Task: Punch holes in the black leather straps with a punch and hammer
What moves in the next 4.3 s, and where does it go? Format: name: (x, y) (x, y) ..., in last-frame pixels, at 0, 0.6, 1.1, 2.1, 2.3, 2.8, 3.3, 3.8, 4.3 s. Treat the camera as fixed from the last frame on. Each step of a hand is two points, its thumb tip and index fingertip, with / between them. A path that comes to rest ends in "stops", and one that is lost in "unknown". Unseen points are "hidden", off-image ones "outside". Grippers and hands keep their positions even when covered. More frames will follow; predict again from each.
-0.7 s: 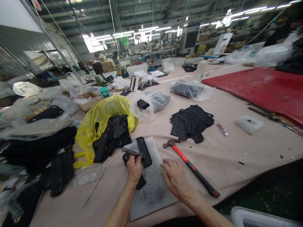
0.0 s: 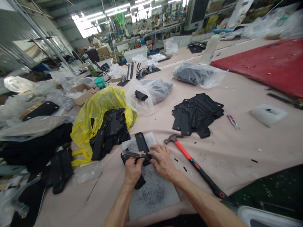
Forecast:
claw hammer with red and black handle: (193, 162) (193, 162) (193, 162) (193, 162) (193, 162) (193, 162) (193, 162) (190, 148) (180, 167)
metal hole punch: (134, 154) (133, 152) (131, 151) (137, 157) (138, 156) (142, 156) (143, 156) (146, 156) (147, 159)
left hand: (142, 157)/(144, 154) (141, 156)/(142, 153) (140, 155)/(141, 153) (145, 158)/(147, 155) (144, 158)/(146, 154) (146, 158)/(148, 154) (146, 159)/(148, 155) (145, 161)/(148, 158) (145, 161)/(148, 160)
right hand: (153, 160)/(148, 155) (151, 161)/(149, 160) (151, 156)/(149, 159) (158, 160)/(151, 151) (158, 160)/(151, 152) (157, 161)/(150, 151) (187, 156)/(187, 153) (181, 152)/(185, 159) (172, 170)/(177, 176)

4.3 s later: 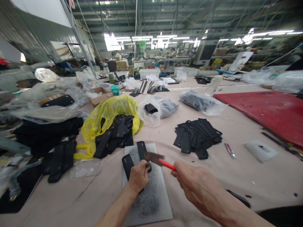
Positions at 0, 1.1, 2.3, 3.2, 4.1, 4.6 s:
claw hammer with red and black handle: (182, 172) (186, 173) (190, 178) stops
metal hole punch: (148, 166) (144, 164) (124, 153) hidden (125, 167) (125, 167)
black leather strap: (143, 154) (143, 154) (143, 155) (189, 138) stops
black leather strap: (130, 170) (130, 170) (130, 170) (130, 170) (142, 172) (142, 173)
left hand: (146, 167)/(149, 167) (145, 166)/(148, 163) (132, 153)/(133, 152) unknown
right hand: (177, 171)/(180, 178) (180, 166)/(178, 166) (146, 169)/(148, 162) (149, 175)/(151, 166) (139, 188)/(138, 170) (143, 192)/(142, 173)

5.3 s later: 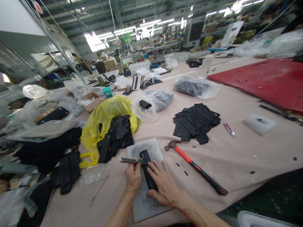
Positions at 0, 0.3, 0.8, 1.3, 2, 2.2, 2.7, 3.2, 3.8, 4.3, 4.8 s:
claw hammer with red and black handle: (193, 164) (193, 164) (193, 164) (193, 164) (193, 164) (193, 164) (188, 168) (170, 146) (171, 149) (188, 161) (192, 164)
metal hole punch: (131, 161) (131, 151) (133, 153) (133, 153) (138, 151) (139, 151) (140, 151) (140, 152) (142, 152) (140, 153) (125, 147)
left hand: (138, 162)/(140, 160) (138, 153)/(140, 151) (139, 154)/(141, 151) (140, 154)/(141, 152) (140, 154)/(143, 151) (141, 154)/(143, 151) (140, 155)/(143, 154) (140, 156)/(143, 155) (140, 155)/(143, 155) (140, 155)/(143, 154) (133, 148)/(134, 148)

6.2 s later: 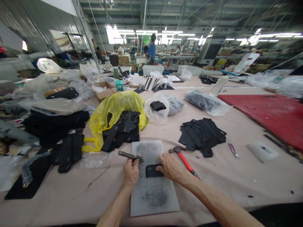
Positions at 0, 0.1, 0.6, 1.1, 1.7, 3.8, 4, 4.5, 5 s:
claw hammer with red and black handle: (193, 172) (193, 172) (193, 172) (193, 172) (193, 172) hidden (206, 164) (192, 171) (192, 171)
metal hole punch: (131, 156) (131, 157) (141, 155) (148, 153) (150, 154) (157, 156) (155, 156) (155, 156) (141, 151)
black leather strap: (160, 171) (162, 177) (157, 181) (157, 180) (157, 180) (157, 180) (157, 180) (157, 180) (155, 178)
left hand: (138, 158)/(139, 156) (138, 158)/(139, 156) (147, 159)/(148, 157) (154, 158)/(155, 156) (155, 157)/(157, 156) (155, 159)/(158, 159) (155, 159)/(158, 159) (156, 158)/(158, 157) (148, 153)/(147, 152)
right hand: (157, 169)/(160, 163) (160, 168)/(162, 165) (161, 182)/(160, 172) (161, 195)/(158, 171) unknown

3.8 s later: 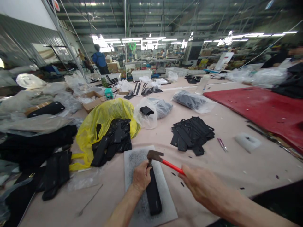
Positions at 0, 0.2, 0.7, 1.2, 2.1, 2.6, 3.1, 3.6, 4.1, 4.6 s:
claw hammer with red and black handle: hidden (195, 165) (186, 174) stops
metal hole punch: (150, 163) (148, 164) (147, 164) (132, 161) (137, 167) (139, 165) (141, 165) (124, 165) (122, 165) (125, 166)
black leather strap: (152, 190) (152, 190) (152, 190) (150, 187) (199, 135) (197, 132) stops
black leather strap: hidden hidden hidden hidden hidden (115, 138) (118, 134) (152, 181) (159, 173) (149, 179)
left hand: (148, 167)/(150, 167) (148, 167)/(150, 166) (148, 167)/(150, 164) (139, 162)/(139, 161) (139, 169)/(142, 165) (140, 173)/(143, 168) (139, 171)/(143, 166) (131, 166)/(132, 166) stops

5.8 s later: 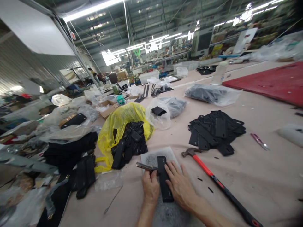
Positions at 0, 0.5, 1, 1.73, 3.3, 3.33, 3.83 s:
claw hammer with red and black handle: (214, 179) (214, 179) (214, 179) (214, 179) (196, 153) (197, 161) (213, 173)
metal hole punch: (147, 168) (149, 159) (153, 158) (158, 157) stops
left hand: (154, 170)/(155, 169) (156, 162)/(156, 160) (159, 159)/(161, 157) (161, 160)/(163, 157) stops
right hand: (171, 180)/(165, 166) (173, 190)/(167, 174) (171, 191)/(168, 173) (188, 181)/(181, 167) (191, 152)/(198, 159) (191, 155)/(198, 162) (204, 169)/(202, 166)

